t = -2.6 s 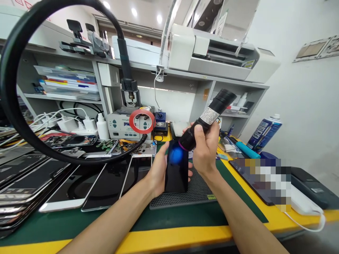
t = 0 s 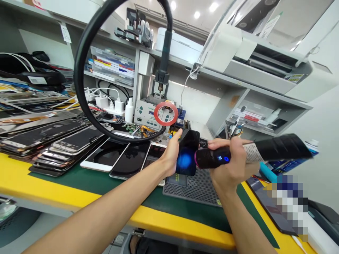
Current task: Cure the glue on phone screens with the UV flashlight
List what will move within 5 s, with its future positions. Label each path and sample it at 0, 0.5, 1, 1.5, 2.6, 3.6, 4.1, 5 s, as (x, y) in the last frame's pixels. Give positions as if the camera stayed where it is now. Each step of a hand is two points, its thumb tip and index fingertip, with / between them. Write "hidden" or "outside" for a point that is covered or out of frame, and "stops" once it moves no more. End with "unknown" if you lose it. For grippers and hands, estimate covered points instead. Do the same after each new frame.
black UV flashlight: (249, 152) (253, 157) (250, 149) (252, 145) (258, 157) (245, 153) (252, 154) (253, 147)
left hand: (184, 130)/(197, 135) (182, 130)/(199, 148) (178, 125)/(199, 139) (177, 123)/(201, 139) (184, 126)/(202, 139) (178, 123)/(197, 136) (181, 123)/(199, 138) (184, 126)/(203, 144)
right hand: (236, 139)/(227, 146) (243, 137)/(231, 138) (236, 130)/(236, 132) (245, 125)/(234, 132) (252, 138)/(235, 138) (223, 138)/(217, 144) (237, 134)/(230, 138) (242, 133)/(234, 132)

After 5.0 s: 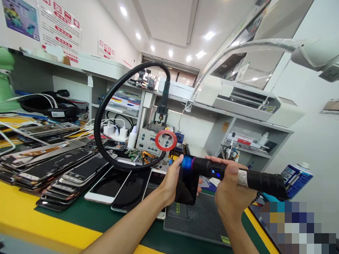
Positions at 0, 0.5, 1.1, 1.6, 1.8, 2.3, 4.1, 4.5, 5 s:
black UV flashlight: (238, 176) (246, 176) (221, 166) (219, 166) (220, 166) (221, 166) (194, 168) stops
black phone screen: (188, 181) (188, 178) (185, 176) (186, 176) (185, 177) (185, 177) (139, 207) (90, 230) (186, 218)
left hand: (182, 154)/(201, 171) (181, 154)/(199, 171) (181, 154)/(197, 166) (181, 154)/(196, 166) (181, 154)/(197, 166) (181, 154)/(198, 169) (138, 174)/(157, 191) (103, 195)/(123, 211) (197, 197)/(209, 212)
right hand: (227, 163)/(223, 162) (239, 160)/(228, 163) (221, 164)/(219, 158) (216, 165)/(218, 157) (216, 165)/(218, 157) (218, 165)/(218, 157) (187, 165)/(190, 163) (188, 166)/(190, 162) (190, 168)/(189, 162)

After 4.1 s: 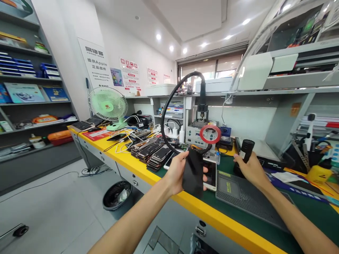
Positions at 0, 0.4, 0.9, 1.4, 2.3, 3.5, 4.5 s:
black phone screen: (193, 173) (172, 178) (236, 193) (246, 204) (249, 200) stops
left hand: (190, 152)/(204, 162) (174, 160)/(185, 170) (242, 175)/(257, 189) (262, 185)/(254, 189) (268, 198)/(258, 185) (155, 146)/(152, 146) (147, 138)/(147, 140)

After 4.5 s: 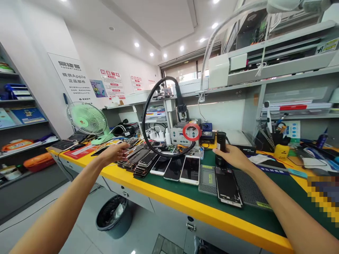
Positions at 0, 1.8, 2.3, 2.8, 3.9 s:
black UV flashlight: (220, 149) (220, 146) (222, 144) (224, 142) (246, 125)
black phone screen: (126, 150) (201, 143) (200, 143) (202, 145) (211, 155)
left hand: (128, 146)/(129, 148) (195, 135)/(208, 138) (193, 135)/(205, 137) (197, 136)/(208, 138) (207, 139)/(222, 151)
right hand: (214, 149)/(216, 148) (218, 157)/(215, 146) unknown

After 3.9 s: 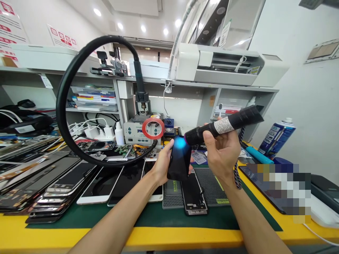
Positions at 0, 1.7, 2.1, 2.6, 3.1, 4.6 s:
black UV flashlight: (222, 126) (195, 140) (198, 142) (218, 137) (224, 134) (223, 131)
black phone screen: (179, 159) (172, 147) (172, 149) (174, 152) stops
left hand: (175, 140)/(191, 154) (164, 135)/(176, 133) (163, 134)/(173, 133) (166, 136)/(184, 142) (168, 136)/(185, 144) (180, 143)/(171, 145)
right hand: (205, 133)/(218, 118) (184, 154)/(190, 137) (185, 155)/(193, 139) (195, 142)/(212, 132) (200, 137)/(219, 128) (203, 133)/(222, 124)

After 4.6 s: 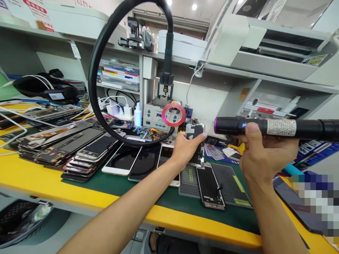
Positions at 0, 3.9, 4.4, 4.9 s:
black UV flashlight: (278, 128) hidden hidden (325, 167)
black phone screen: (195, 145) (206, 148) (206, 147) (212, 150)
left hand: (207, 134)/(193, 135) (206, 137)/(208, 134) (206, 137)/(207, 139) (213, 139)/(215, 139)

